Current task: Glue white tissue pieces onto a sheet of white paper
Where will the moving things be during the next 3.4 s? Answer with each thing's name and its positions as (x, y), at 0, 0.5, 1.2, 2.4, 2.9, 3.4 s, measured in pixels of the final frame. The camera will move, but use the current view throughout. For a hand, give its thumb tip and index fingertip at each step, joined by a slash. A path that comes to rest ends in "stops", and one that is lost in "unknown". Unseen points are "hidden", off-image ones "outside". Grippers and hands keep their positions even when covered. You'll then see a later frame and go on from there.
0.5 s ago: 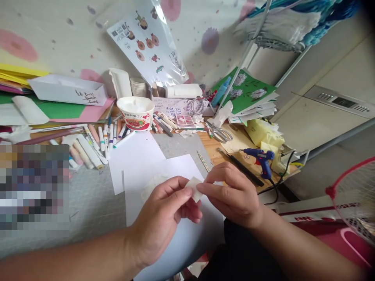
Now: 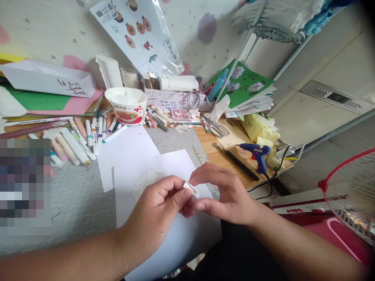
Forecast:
small white tissue piece: (191, 189) (184, 168) (164, 180) stops
small white tissue piece: hidden (218, 258) hidden (190, 192) (168, 184) (152, 197)
left hand: (193, 188)/(193, 205) (204, 255)/(203, 263) (211, 260)/(196, 261) (186, 193)/(185, 212) outside (203, 267)/(195, 270)
right hand: (195, 205)/(190, 190) (185, 169)/(183, 170) (165, 184)/(162, 187) (195, 174)/(185, 180) (175, 179)/(175, 181) (163, 200)/(158, 198)

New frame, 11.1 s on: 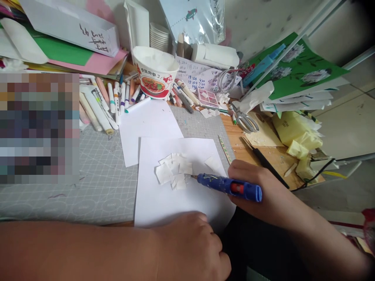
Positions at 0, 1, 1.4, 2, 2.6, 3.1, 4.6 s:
blue hot glue gun: (230, 187) (297, 145) (287, 151) stops
white tissue square: (212, 163) (212, 163) (212, 163) (211, 163) (211, 163) (191, 170) (186, 179)
right hand: (232, 188)/(239, 195) (284, 145)/(284, 149) (327, 148)/(317, 145) (218, 171)/(217, 172) (213, 173)/(215, 170) (201, 174)/(197, 178) (206, 200)/(193, 177)

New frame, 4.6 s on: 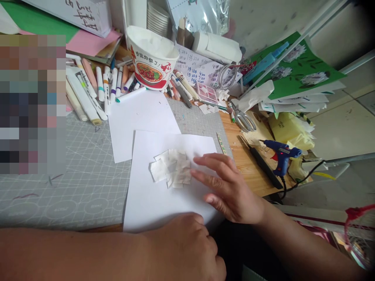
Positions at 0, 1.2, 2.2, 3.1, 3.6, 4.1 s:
left hand: (203, 271)/(201, 273) (202, 270)/(199, 271) (204, 268)/(201, 266) (220, 254)/(213, 256) (219, 240)/(214, 241) (179, 199)/(182, 167)
right hand: (203, 202)/(190, 175) (188, 230)/(175, 175) (183, 200)/(181, 154) (190, 181)/(188, 146) (198, 177)/(191, 163) (193, 154)/(193, 159)

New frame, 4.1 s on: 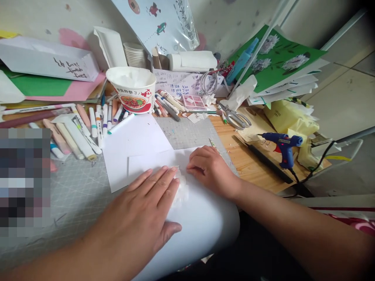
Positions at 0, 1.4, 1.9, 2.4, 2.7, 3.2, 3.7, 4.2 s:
left hand: (180, 217)/(178, 183) (182, 214)/(182, 183) (181, 210)/(181, 186) (185, 217)/(186, 187) (178, 214)/(186, 187) (169, 195)/(174, 183) (143, 186)/(166, 182) (145, 180)/(149, 192)
right hand: (188, 167)/(189, 172) (180, 164)/(183, 171) (203, 131)/(206, 135) (251, 136)/(243, 128) (265, 132)/(258, 130) (188, 185)/(175, 168) (186, 190)/(174, 172) (184, 204)/(173, 187)

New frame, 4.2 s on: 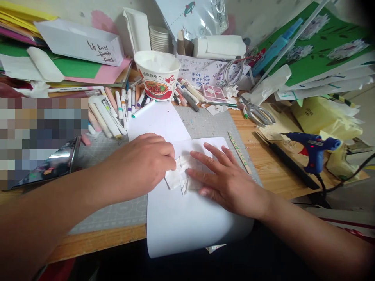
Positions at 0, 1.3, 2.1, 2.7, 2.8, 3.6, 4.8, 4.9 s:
left hand: (165, 162)/(167, 174) (169, 167)/(165, 175) (170, 169)/(164, 176) (167, 169)/(166, 176) (168, 169)/(165, 175) (171, 171)/(167, 179) (169, 179)/(166, 182) (171, 180)/(167, 181)
right hand: (199, 191)/(189, 174) (201, 171)/(211, 169) (208, 157)/(204, 167) (235, 180)/(237, 185) (244, 173)/(241, 180) (207, 199)/(200, 198) (181, 178)/(180, 185) (182, 177)/(181, 184)

